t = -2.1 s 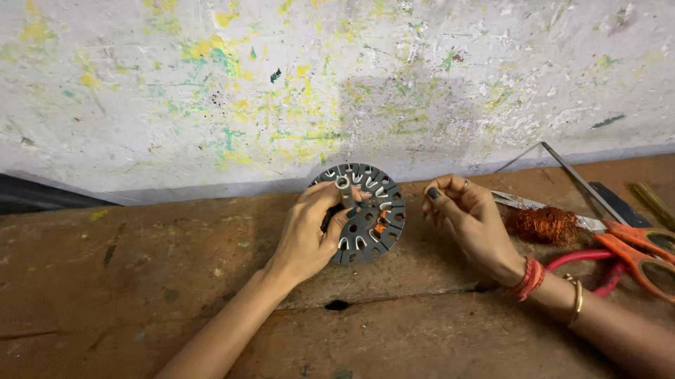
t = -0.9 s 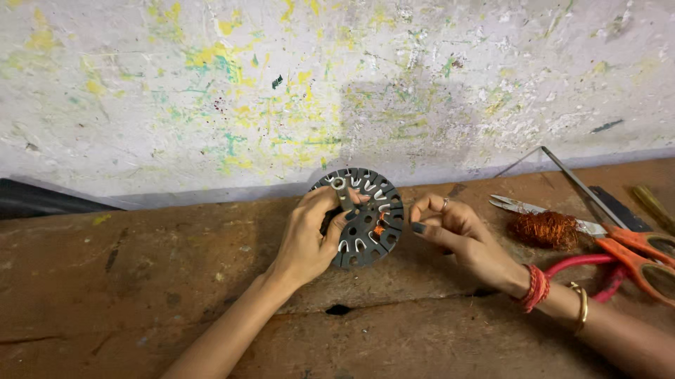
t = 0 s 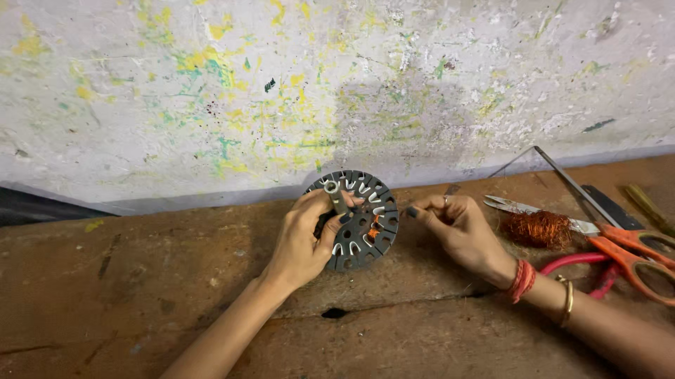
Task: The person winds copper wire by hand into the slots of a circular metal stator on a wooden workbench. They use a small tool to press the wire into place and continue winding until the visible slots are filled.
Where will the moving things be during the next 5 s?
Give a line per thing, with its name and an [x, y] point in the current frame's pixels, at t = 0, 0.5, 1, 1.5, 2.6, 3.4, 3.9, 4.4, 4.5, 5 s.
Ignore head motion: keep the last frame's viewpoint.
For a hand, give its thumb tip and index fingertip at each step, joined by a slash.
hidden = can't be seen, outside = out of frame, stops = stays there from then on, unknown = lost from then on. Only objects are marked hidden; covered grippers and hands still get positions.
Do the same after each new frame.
thin copper wire strand: [405, 212] [405, 207] [408, 222] [425, 215] [401, 226] [403, 218] [404, 213] [404, 205] [404, 206] [401, 213]
right hand: [416, 215]/[406, 215] [422, 208]/[407, 213] [425, 225]/[413, 226] [444, 208]/[452, 226] [416, 233]/[406, 221] [418, 223]/[417, 215] [416, 218]/[418, 220] [420, 213]/[416, 208] [421, 212]/[417, 208] [417, 216]/[449, 237]

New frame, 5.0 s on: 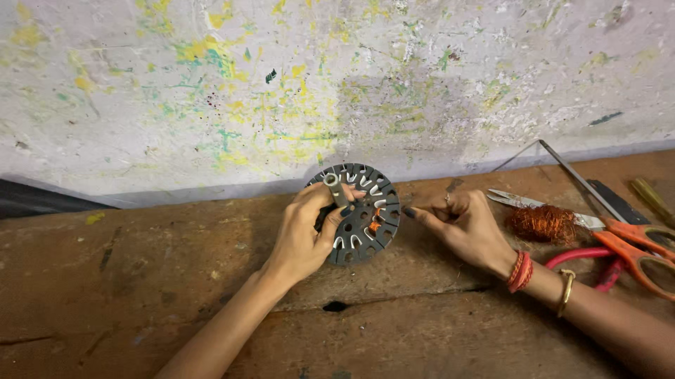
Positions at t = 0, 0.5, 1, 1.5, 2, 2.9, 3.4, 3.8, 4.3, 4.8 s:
thin copper wire strand: [403, 207] [403, 217] [404, 205] [400, 197] [390, 215] [389, 218] [391, 224] [389, 214] [385, 228] [395, 206]
left hand: [346, 207]/[353, 192] [346, 209]/[357, 196] [348, 208]/[357, 198] [341, 206]/[351, 197] [328, 188]/[337, 189] [326, 193]/[331, 189] [333, 193]/[337, 189] [323, 188]/[326, 186] stops
right hand: [419, 211]/[451, 231] [416, 221]/[411, 214] [416, 209]/[417, 198] [412, 202]/[411, 194] [409, 224]/[396, 212] [399, 221]/[398, 219] [395, 232]/[387, 226] [410, 220]/[402, 208] [401, 237]/[398, 230] [415, 212]/[411, 200]

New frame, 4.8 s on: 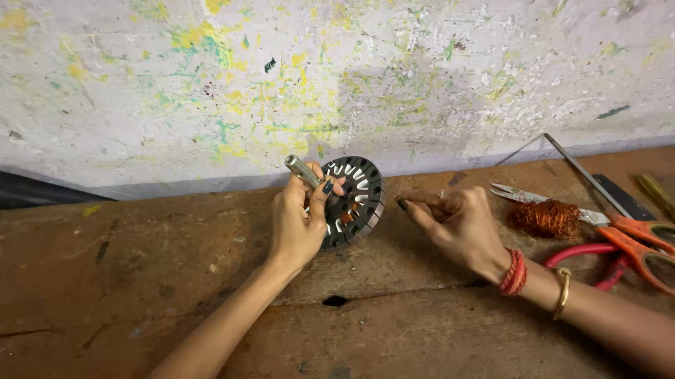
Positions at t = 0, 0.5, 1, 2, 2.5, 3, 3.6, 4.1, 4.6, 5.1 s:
round slotted metal stator with shaft: [343, 203] [349, 204] [353, 205] stops
thin copper wire strand: [395, 199] [406, 190] [416, 188] [403, 204] [408, 208] [420, 182] [428, 181] [417, 194] [410, 196] [409, 189]
left hand: [327, 181]/[328, 178] [335, 186]/[335, 177] [348, 201]/[355, 176] [355, 197]/[350, 183] [347, 191]/[344, 180] [356, 198]/[350, 183] stops
right hand: [415, 206]/[412, 194] [425, 193]/[423, 184] [436, 184]/[430, 190] [413, 209]/[405, 199] [423, 213]/[414, 202] [437, 182]/[434, 178] [445, 172]/[438, 170] [431, 200]/[423, 199] [421, 201]/[425, 201] [423, 191]/[424, 194]

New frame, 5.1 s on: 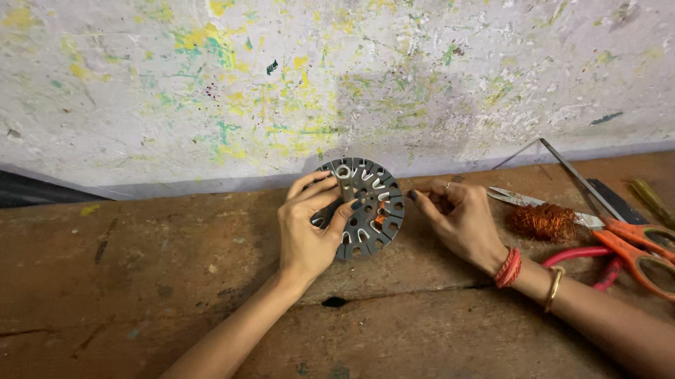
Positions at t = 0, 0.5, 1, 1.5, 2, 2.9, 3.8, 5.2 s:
thin copper wire strand: [407, 193] [411, 191] [418, 207] [420, 219] [411, 208] [408, 208] [417, 191] [409, 216]
right hand: [421, 194]/[421, 197] [427, 190]/[425, 200] [433, 215]/[430, 221] [431, 216]/[449, 230] [417, 217]/[412, 176] [416, 211]/[407, 215] [436, 187]/[426, 184] [419, 225]/[414, 218]

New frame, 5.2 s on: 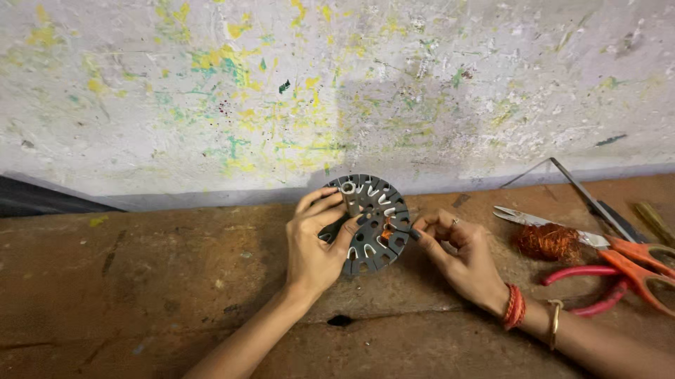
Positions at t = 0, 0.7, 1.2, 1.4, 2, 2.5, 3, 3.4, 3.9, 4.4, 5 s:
thin copper wire strand: [411, 228] [412, 234] [417, 212] [427, 214] [437, 238] [424, 234] [408, 222] [408, 219] [411, 232] [408, 241] [422, 201]
right hand: [421, 237]/[416, 231] [425, 239]/[425, 246] [435, 213]/[444, 224] [440, 208]/[449, 223] [459, 226]/[477, 247] [434, 235]/[444, 232] [424, 266]/[407, 216] [417, 245]/[409, 220] [423, 239]/[415, 227] [423, 250]/[430, 253] [441, 203]/[438, 197]

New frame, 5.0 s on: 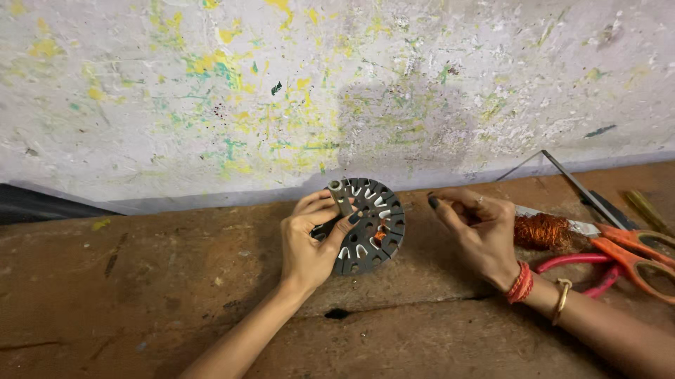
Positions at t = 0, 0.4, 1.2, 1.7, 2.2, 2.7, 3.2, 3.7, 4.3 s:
thin copper wire strand: [421, 200] [427, 212] [425, 240] [432, 224] [412, 220] [408, 229] [413, 216] [408, 222] [418, 228]
right hand: [439, 201]/[436, 196] [453, 212]/[447, 208] [457, 256]/[459, 259] [454, 226]/[470, 219] [434, 248]/[415, 209] [409, 238]/[396, 239] [430, 220]/[427, 224] [434, 231]/[423, 239] [433, 221]/[427, 237]

